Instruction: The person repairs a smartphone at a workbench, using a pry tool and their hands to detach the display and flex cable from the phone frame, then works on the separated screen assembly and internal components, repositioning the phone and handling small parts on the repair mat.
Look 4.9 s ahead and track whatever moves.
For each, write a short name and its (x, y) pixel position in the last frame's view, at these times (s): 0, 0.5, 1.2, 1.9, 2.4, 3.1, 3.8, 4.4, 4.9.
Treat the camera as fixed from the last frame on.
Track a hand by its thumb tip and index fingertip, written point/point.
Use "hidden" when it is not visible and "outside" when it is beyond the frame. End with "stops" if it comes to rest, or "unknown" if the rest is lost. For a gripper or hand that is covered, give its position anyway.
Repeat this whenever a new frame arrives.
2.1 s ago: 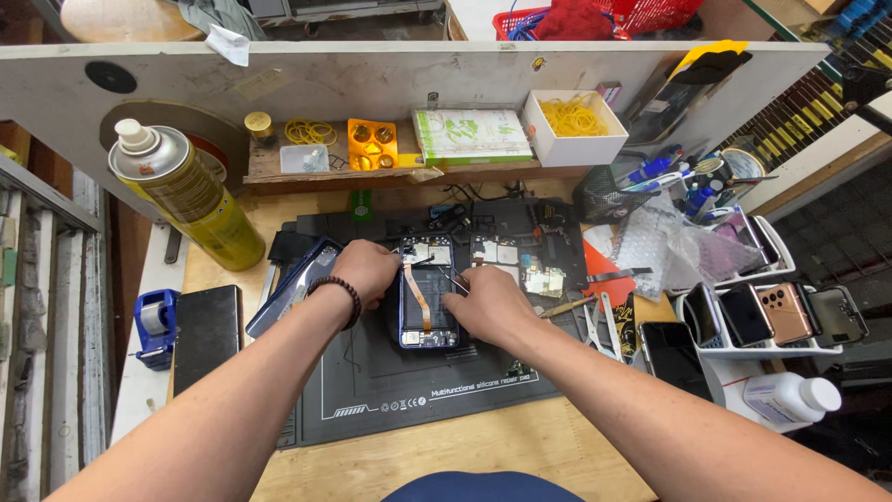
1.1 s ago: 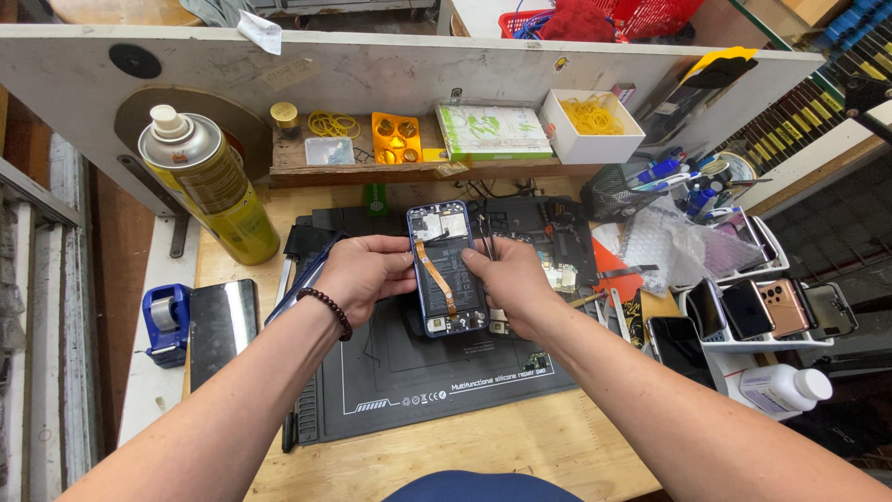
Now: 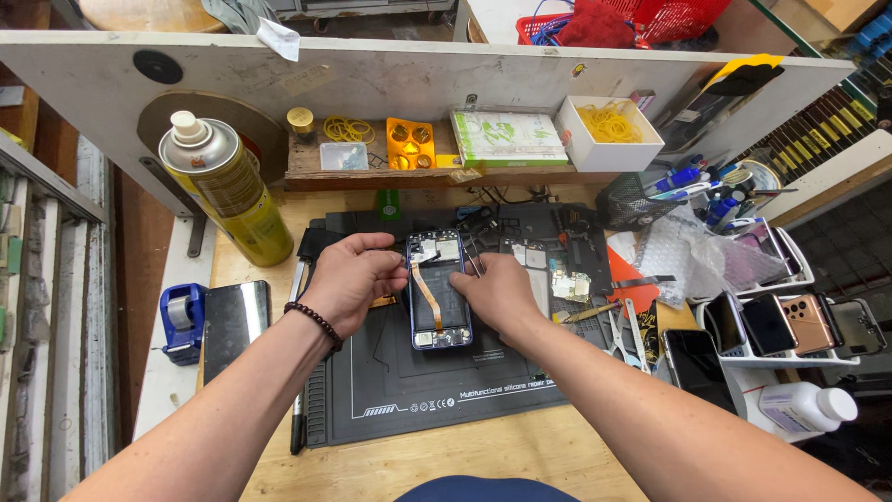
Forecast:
blue opened phone body with battery: (438, 290) (505, 322) stops
black screen assembly with silver back and orange flex cable: (530, 272) (524, 295) (540, 247) (531, 249) stops
metal tweezers: (474, 261) (553, 291) (576, 256) (574, 258) (572, 254) stops
left hand: (395, 256)/(393, 239) (465, 246)/(458, 231) (498, 225)/(480, 202) (488, 225)/(468, 200) (488, 227)/(474, 207) (487, 228)/(485, 218) (486, 226)/(488, 224) (477, 228)/(483, 233) (475, 237)/(480, 243)
right hand: (453, 273)/(465, 275) (537, 300)/(549, 287) (551, 258)/(539, 239) (549, 260)/(539, 240) (546, 259)/(537, 236) (542, 255)/(535, 233) (541, 252)/(539, 227) stops

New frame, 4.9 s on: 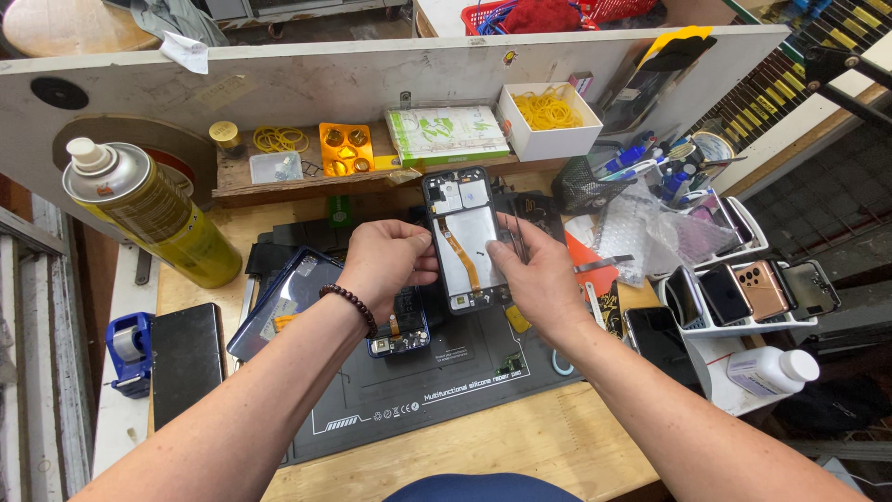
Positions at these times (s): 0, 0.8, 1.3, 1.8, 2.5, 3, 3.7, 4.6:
black screen assembly with silver back and orange flex cable: (467, 240) (471, 247) (477, 243) (485, 241) (486, 233) (482, 232) (478, 236) (466, 231)
metal tweezers: (517, 243) (509, 253) (505, 257) (504, 255) (527, 241) (529, 235) (526, 236) (516, 227)
left hand: (425, 234)/(431, 240) (438, 227)/(441, 229) (461, 224)/(464, 227) (471, 224)/(474, 226) (457, 217)/(461, 221) (444, 223)/(448, 228) (432, 222)/(442, 223) (419, 212)/(436, 216)
right hand: (491, 245)/(489, 217) (488, 256)/(472, 239) (485, 259)/(469, 242) (483, 258)/(469, 246) (502, 245)/(493, 222) (504, 240)/(501, 215) (500, 240)/(494, 216) (489, 234)/(483, 217)

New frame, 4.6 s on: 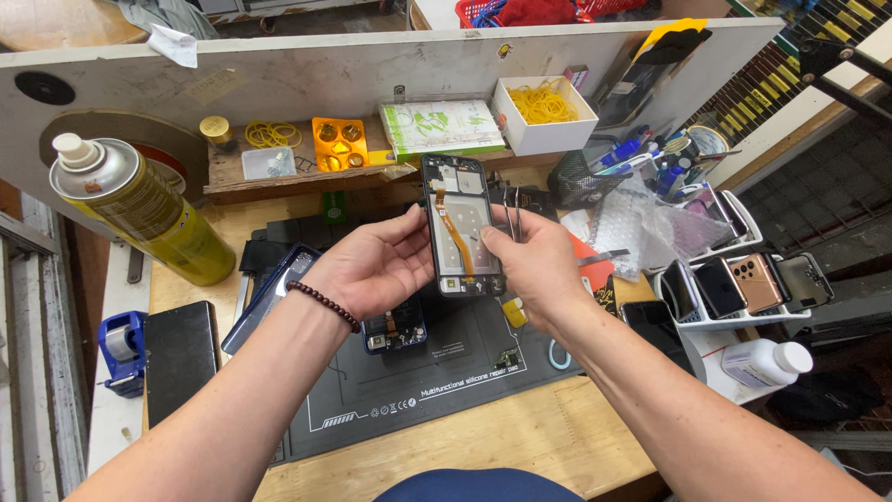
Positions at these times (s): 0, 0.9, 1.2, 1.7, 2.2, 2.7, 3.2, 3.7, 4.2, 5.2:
blue opened phone body with battery: (394, 326) (394, 326) (394, 326) (394, 326) (394, 326) (369, 305) (392, 297) (410, 298) (371, 313) (371, 313)
black screen assembly with silver back and orange flex cable: (463, 226) (462, 239) (462, 244) (460, 238) (382, 263) (312, 282) (321, 290) (337, 282) (375, 281) (397, 283)
metal tweezers: (513, 220) (509, 222) (510, 225) (510, 232) (474, 253) (452, 259) (452, 259) (452, 259) hidden hidden
left hand: (415, 207)/(432, 211) (416, 221)/(422, 216) (418, 227)/(420, 220) (429, 224)/(430, 214) (379, 269)/(385, 247) (298, 284)/(308, 267) (306, 290)/(317, 273) (329, 275)/(339, 261) (370, 258)/(381, 246) (379, 255)/(386, 241)
right hand: (485, 228)/(479, 212) (486, 242)/(480, 230) (483, 248)/(476, 237) (479, 246)/(475, 236) (473, 264)/(481, 251) (407, 301)/(414, 284) (408, 314)/(415, 302) (470, 304)/(472, 308) (392, 235)/(385, 235) (419, 251)/(421, 255)

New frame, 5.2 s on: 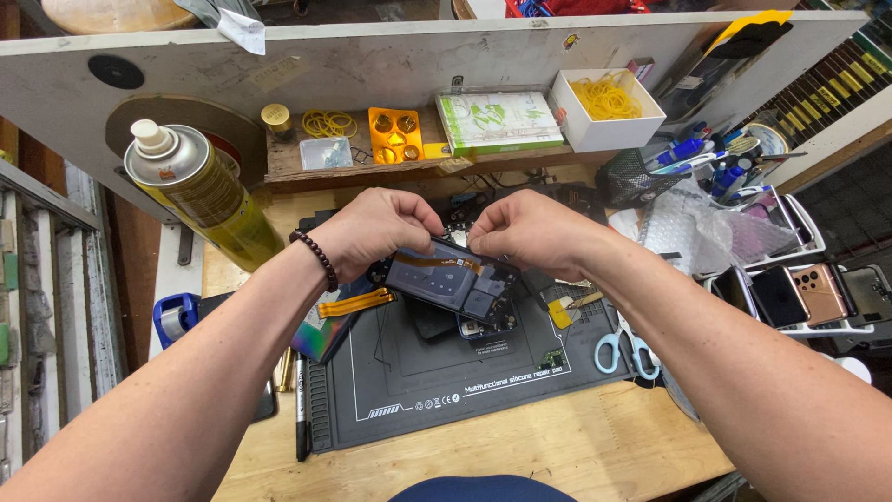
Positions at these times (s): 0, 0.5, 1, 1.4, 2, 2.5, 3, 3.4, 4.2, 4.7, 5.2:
black screen assembly with silver back and orange flex cable: (446, 280) (446, 278) (443, 278) (441, 280) (460, 241) (467, 238) (445, 273) (439, 277) (427, 254) stops
left hand: (430, 251)/(436, 237) (434, 247)/(442, 232) (429, 249)/(437, 226) (429, 248)/(444, 225) (438, 232)/(448, 207) (445, 241)/(456, 220) (429, 244)/(437, 229) (422, 248)/(430, 235) (401, 205)/(421, 207) stops
right hand: (471, 249)/(471, 253) (477, 249)/(478, 250) (478, 247)/(473, 250) (480, 229)/(477, 231) (517, 168)/(509, 170) (515, 174)/(510, 171) (490, 220)/(484, 198) (479, 228)/(470, 223) (476, 231)/(471, 215) (471, 235)/(470, 215) (465, 246)/(460, 235)

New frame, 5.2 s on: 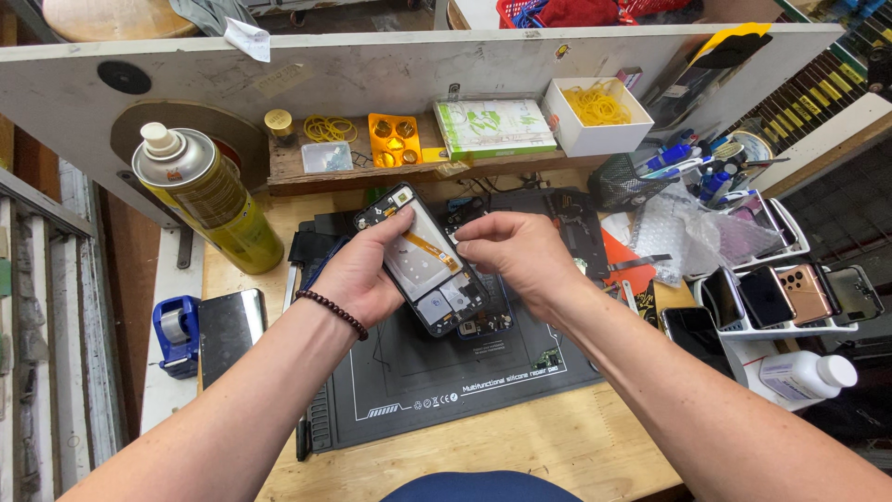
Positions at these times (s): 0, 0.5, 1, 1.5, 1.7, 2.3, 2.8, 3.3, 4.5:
left hand: (406, 211)/(422, 213) (411, 201)/(426, 205) (414, 202)/(426, 205) (414, 198)/(428, 203) (414, 199)/(429, 204) (418, 200)/(432, 205) (428, 198)/(424, 199) (415, 205)/(428, 211) (434, 209)/(431, 207)
right hand: (463, 248)/(457, 237) (465, 244)/(460, 232) (467, 243)/(461, 238) (467, 246)/(461, 240) (467, 244)/(460, 239) (468, 240)/(464, 244) (465, 247)/(463, 255) (464, 247)/(461, 234) (465, 261)/(464, 270)

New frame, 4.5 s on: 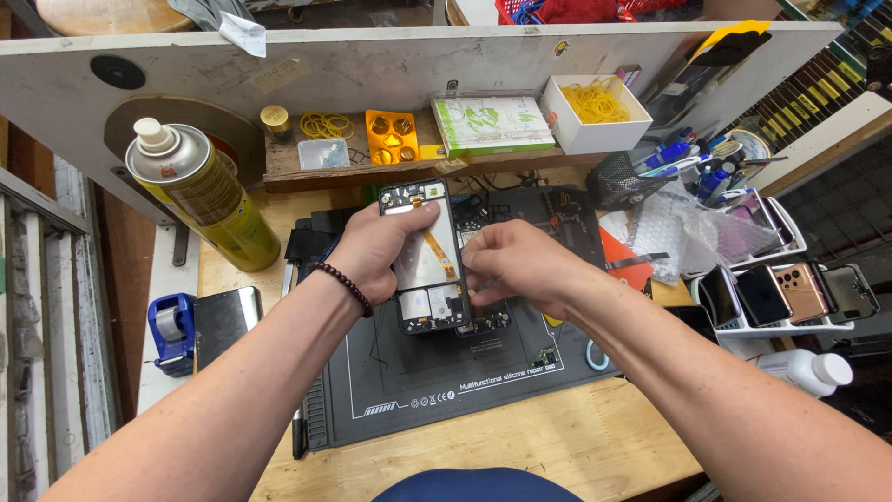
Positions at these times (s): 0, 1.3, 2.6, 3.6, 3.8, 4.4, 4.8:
black screen assembly with silver back and orange flex cable: (424, 257) (427, 254) (428, 249) (430, 249) (430, 248) (422, 260) (396, 277)
left hand: (431, 207)/(429, 204) (420, 202)/(427, 202) (418, 197)/(425, 197) (428, 196)/(425, 195) (424, 196)/(424, 197) (410, 205)/(419, 213) (386, 223)/(399, 230)
right hand: (463, 259)/(462, 268) (468, 242)/(470, 255) (467, 243)/(461, 236) (469, 240)/(468, 244) (470, 241)/(465, 241) (461, 250)/(455, 252) (506, 262)/(508, 267)

